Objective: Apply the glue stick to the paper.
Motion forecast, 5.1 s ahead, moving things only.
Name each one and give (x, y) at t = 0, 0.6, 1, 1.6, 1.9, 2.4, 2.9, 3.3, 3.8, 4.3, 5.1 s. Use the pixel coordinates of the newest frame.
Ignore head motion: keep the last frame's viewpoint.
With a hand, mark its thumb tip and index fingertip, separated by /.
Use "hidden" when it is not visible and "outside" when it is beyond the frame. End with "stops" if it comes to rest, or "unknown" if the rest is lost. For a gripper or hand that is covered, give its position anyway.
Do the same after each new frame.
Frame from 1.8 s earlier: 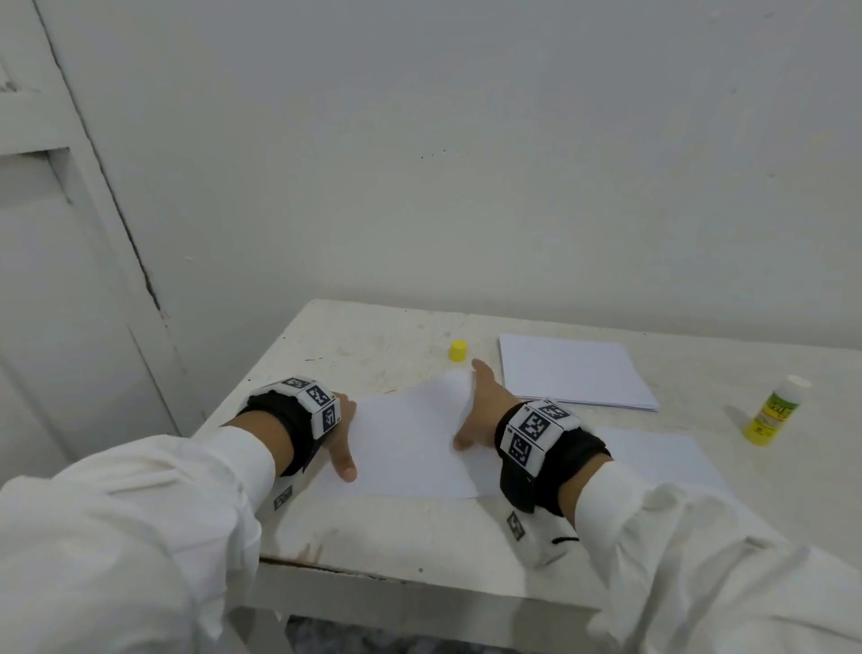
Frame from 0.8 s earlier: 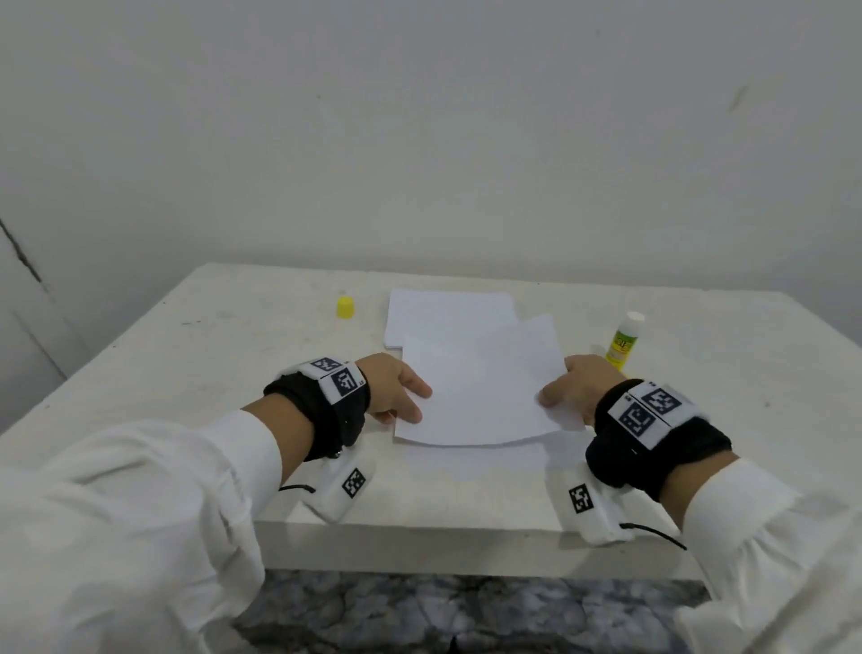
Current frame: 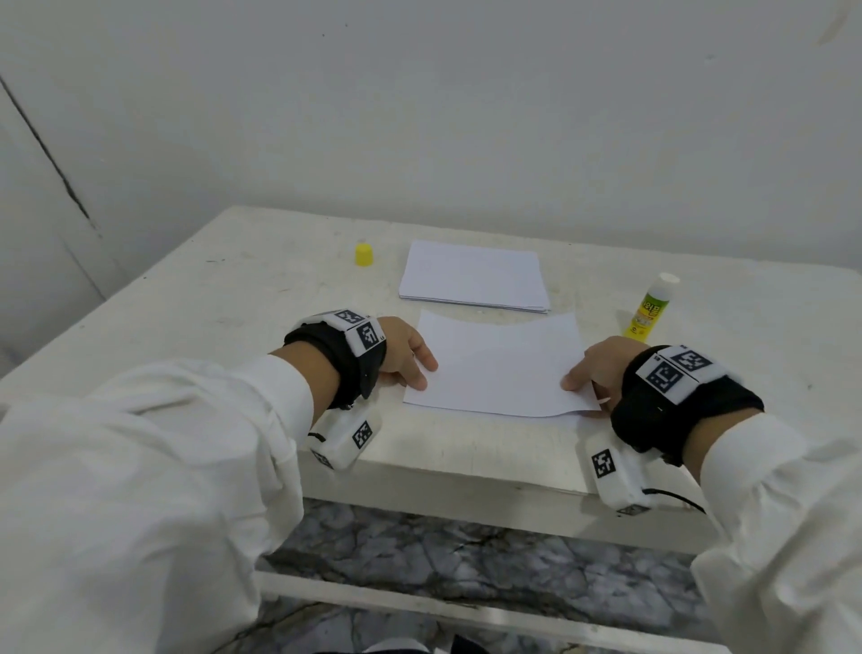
left hand: (421, 384)/(432, 368) (424, 388)/(434, 364) (425, 391)/(433, 365) (420, 394)/(427, 366) (419, 394)/(428, 366) (419, 393)/(428, 366) (420, 393)/(428, 366) (419, 394)/(428, 367) (419, 393)/(429, 367) (420, 395)/(422, 334) (433, 396)/(425, 318)
right hand: (559, 391)/(576, 386) (564, 392)/(571, 376) (565, 392)/(572, 375) (574, 397)/(596, 391) (578, 402)/(599, 392) (578, 405)/(601, 392) (576, 401)/(603, 388) (577, 405)/(592, 392) (576, 404)/(598, 391) (561, 407)/(563, 372) (564, 414)/(567, 333)

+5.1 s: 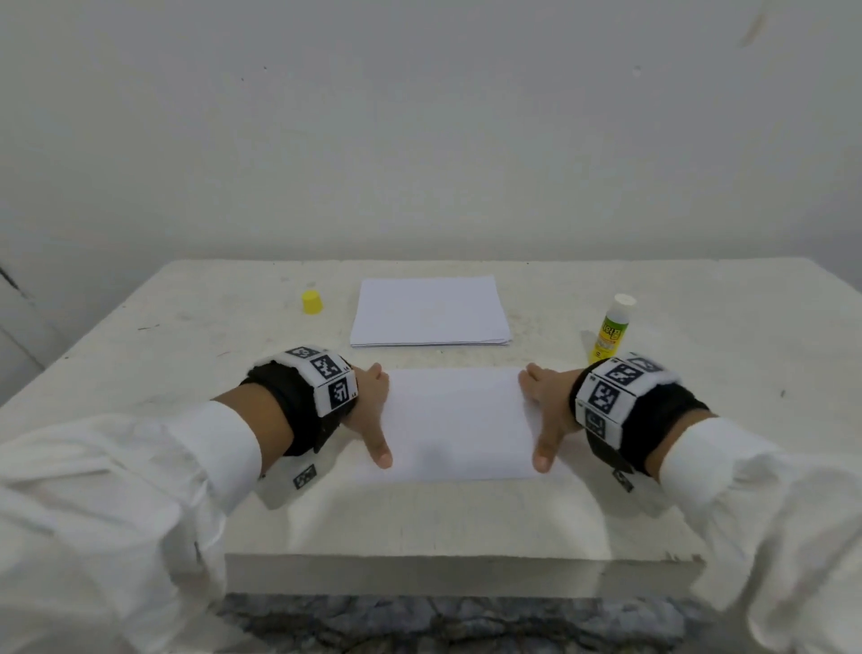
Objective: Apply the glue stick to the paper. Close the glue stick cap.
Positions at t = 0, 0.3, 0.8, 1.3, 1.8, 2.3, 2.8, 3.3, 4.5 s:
white paper sheet: (455, 422) (477, 421) (480, 425) (467, 424) (453, 407) (427, 296) (412, 291) (419, 287) (419, 287)
yellow glue stick: (612, 329) (612, 329) (612, 329) (612, 329) (612, 329) (612, 329) (612, 329) (612, 329) (445, 284)
left hand: (392, 457)/(380, 366) (527, 473)/(515, 375) (421, 471)/(386, 376) (418, 473)/(401, 352) (368, 411)/(389, 384) (371, 312)/(377, 293) (393, 352)/(373, 318) (504, 341)/(494, 309) (438, 270)/(444, 275)
right hand: (534, 460)/(531, 365) (528, 449)/(516, 385) (535, 463)/(516, 367) (533, 443)/(521, 391) (517, 432)/(518, 356) (505, 313)/(517, 297) (463, 357)/(489, 338) (512, 391)/(553, 387) (457, 321)/(472, 305)

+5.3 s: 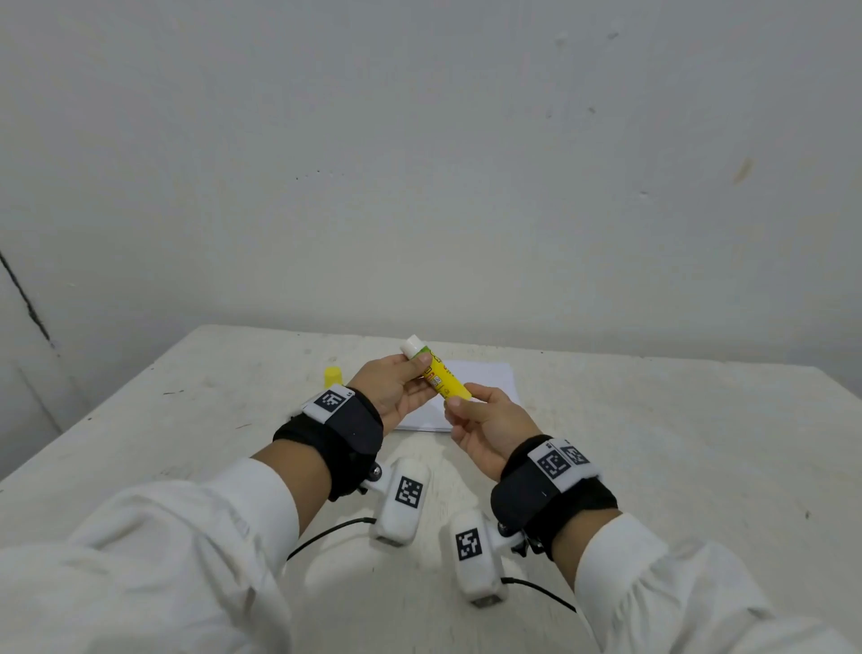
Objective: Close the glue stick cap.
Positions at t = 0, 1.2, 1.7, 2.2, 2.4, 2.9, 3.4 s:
yellow glue stick: (436, 372) (421, 359) (316, 399) (315, 408) (384, 410) (452, 428) (453, 429)
yellow glue cap: (333, 376) (333, 376) (333, 376) (333, 356) (396, 357) (457, 397) (456, 397)
left hand: (428, 355)/(435, 357) (414, 344)/(421, 349) (319, 388)/(319, 388) (322, 407)/(327, 393) (388, 416)/(397, 396) (461, 439)/(468, 424) (458, 442)/(456, 428)
right hand: (449, 401)/(456, 390) (432, 392)/(440, 375) (349, 360)/(338, 349) (336, 355)/(339, 344) (401, 364)/(393, 343) (452, 407)/(447, 385) (439, 407)/(468, 404)

